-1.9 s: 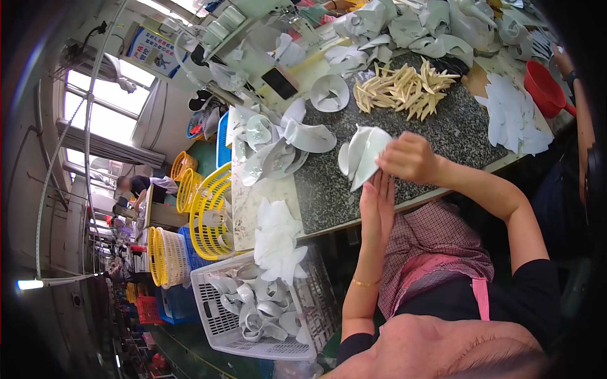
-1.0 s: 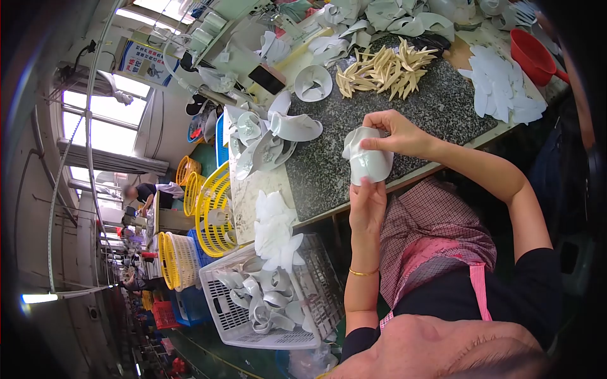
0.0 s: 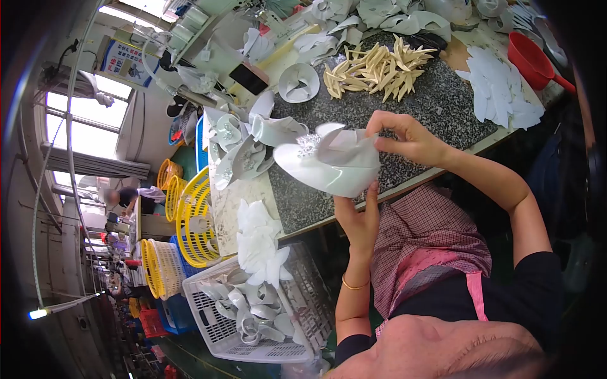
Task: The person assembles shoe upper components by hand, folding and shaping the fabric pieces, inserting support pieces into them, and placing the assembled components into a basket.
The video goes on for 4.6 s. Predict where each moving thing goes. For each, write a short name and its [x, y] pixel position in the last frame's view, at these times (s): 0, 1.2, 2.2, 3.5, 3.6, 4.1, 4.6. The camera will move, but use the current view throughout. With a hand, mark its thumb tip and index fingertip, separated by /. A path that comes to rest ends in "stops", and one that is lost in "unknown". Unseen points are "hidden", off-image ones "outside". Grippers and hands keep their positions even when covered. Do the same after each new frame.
white shoe upper with rhinestone bow: [330, 161] [375, 146] [351, 123] [377, 114] stops
pale yellow padding strip: hidden hidden hidden hidden hidden [385, 66] [394, 98]
left hand: [370, 183]/[338, 168] [389, 183]/[391, 169] [382, 150]/[357, 131] [387, 77]/[380, 69] [392, 66]/[384, 58] [383, 59]/[379, 54] [363, 114]/[352, 93]
right hand: [374, 147]/[368, 140] [402, 121]/[397, 116] [391, 85]/[390, 74] [408, 63]/[409, 68] [405, 60]/[407, 64] [395, 73]/[385, 57] [397, 98]/[391, 93]

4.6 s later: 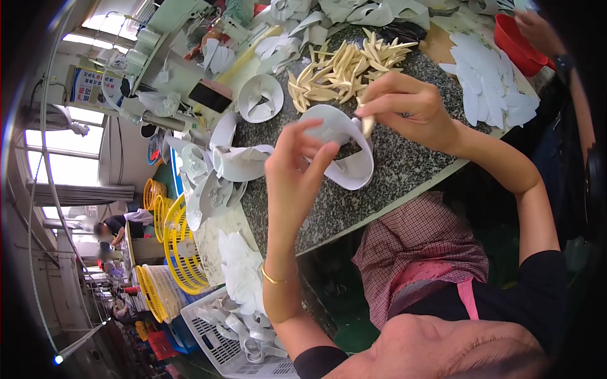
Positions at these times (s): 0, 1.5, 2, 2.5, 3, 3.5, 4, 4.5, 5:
white shoe upper with rhinestone bow: [340, 149] [373, 191] [390, 185] [384, 175] [358, 207] [366, 204] [367, 206] [369, 195] [365, 188]
pale yellow padding strip: [367, 121] hidden hidden [381, 197] [379, 180] [379, 192] [378, 197] [376, 196] [375, 188]
left hand: [330, 144]/[315, 118] [384, 221]/[366, 190] [382, 221]/[393, 207] [371, 214]/[384, 202] [373, 234]/[368, 216] [375, 228]/[366, 197] [376, 227]/[373, 207] [372, 222]/[378, 204] [367, 220]/[376, 200]
right hand: [372, 119]/[363, 116] [391, 184]/[384, 163] [378, 181]/[376, 170] [391, 178]/[387, 158] [383, 175]/[381, 170] [385, 187]/[380, 178] [383, 189]/[383, 181] [378, 187]/[378, 179] [381, 179]/[379, 176]

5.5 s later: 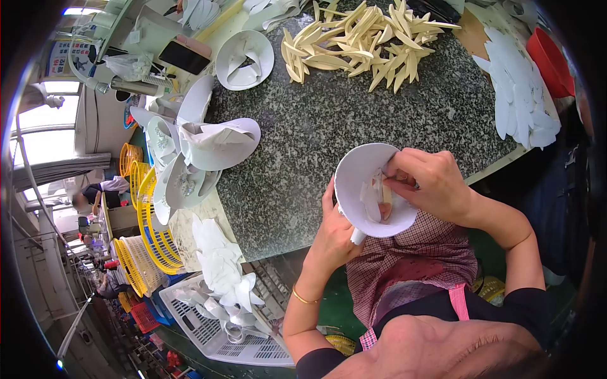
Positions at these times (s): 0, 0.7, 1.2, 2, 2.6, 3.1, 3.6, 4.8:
white shoe upper with rhinestone bow: [374, 191] [385, 235] [366, 231] [384, 220] [391, 213] [394, 220] [350, 179] [349, 166]
pale yellow padding strip: [386, 196] hidden hidden hidden hidden hidden [392, 184] hidden
left hand: [369, 227]/[389, 207] [364, 229]/[360, 231] [370, 233]/[363, 217] [363, 234]/[368, 224] [360, 234]/[365, 226] [359, 234]/[365, 227] [333, 216]/[327, 210] [244, 302]/[235, 300]
right hand: [392, 181]/[396, 177] [402, 230]/[396, 215] [399, 224]/[394, 218] [399, 222]/[383, 216] [403, 217]/[385, 214] [399, 252]/[391, 224] [402, 221]/[392, 218] [289, 277]/[268, 279]

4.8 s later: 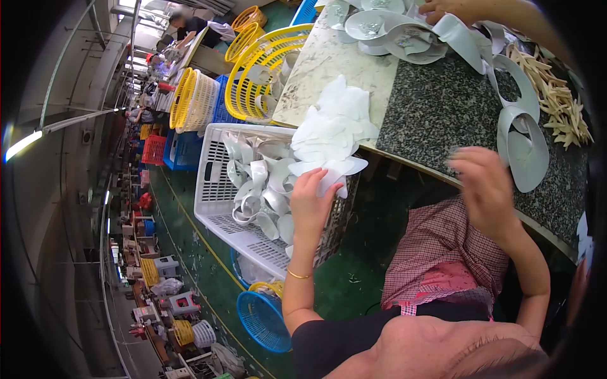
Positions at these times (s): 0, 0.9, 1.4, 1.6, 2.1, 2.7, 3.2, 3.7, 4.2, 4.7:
white shoe upper with rhinestone bow: [524, 150] [524, 150] [524, 150] [524, 150] [523, 149] [509, 142] [512, 146] [510, 146] stops
flat white half-moon support piece: hidden [343, 113] [429, 111] [478, 157] [561, 173] [520, 179] [520, 180] [518, 178] stops
left hand: [332, 181]/[327, 172] [332, 159]/[341, 128] [363, 140]/[353, 107] [422, 141]/[432, 122] [513, 204]/[533, 193] [501, 183]/[497, 172] [507, 178]/[499, 177] [506, 179]/[500, 176] [504, 182]/[499, 179] [489, 190]/[505, 174]
right hand: [463, 178]/[456, 162] [349, 123]/[351, 126] [437, 106]/[429, 113] [484, 165]/[475, 149] [570, 180]/[574, 160] [532, 180]/[532, 168] [529, 182]/[536, 169] [524, 183]/[534, 171] [522, 197]/[522, 178] [528, 192]/[532, 176]

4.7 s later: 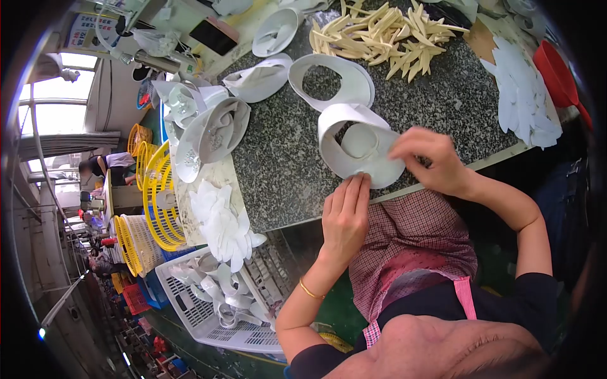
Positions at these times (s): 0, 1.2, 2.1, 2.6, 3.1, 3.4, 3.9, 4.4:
white shoe upper with rhinestone bow: [358, 145] [337, 195] [354, 184] [362, 185] [369, 191] [370, 198] [378, 208] [385, 200]
left hand: [360, 200]/[364, 175] [354, 225]/[340, 193] [361, 227]/[364, 196] [382, 229]/[376, 203] [392, 234]/[377, 202] [388, 234]/[375, 201] [405, 237]/[377, 202] [389, 235]/[384, 203]
right hand: [402, 168]/[392, 154] [342, 208]/[345, 188] [381, 225]/[382, 212] [390, 225]/[391, 211] [402, 227]/[399, 218] [415, 226]/[412, 218] [418, 234]/[417, 222] [424, 230]/[423, 222]

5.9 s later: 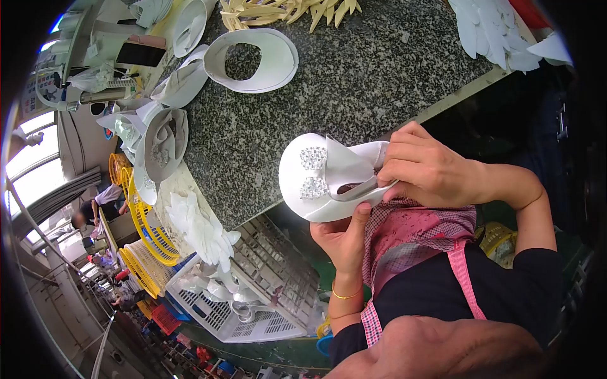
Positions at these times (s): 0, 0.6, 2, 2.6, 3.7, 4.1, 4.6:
white shoe upper with rhinestone bow: [332, 177] [330, 183] [325, 179] [324, 170] [326, 162] [338, 159] [337, 158]
left hand: [365, 201]/[336, 183] [364, 206]/[333, 184] [362, 204]/[333, 186] [350, 208]/[317, 180] [347, 202]/[332, 185] [334, 192]/[322, 172] [352, 199]/[320, 183]
right hand: [389, 199]/[389, 183] [390, 205]/[388, 190] [372, 195]/[369, 187] [373, 187]/[374, 184] [367, 189]/[359, 179] [363, 174]/[352, 146] [359, 152]/[359, 142]

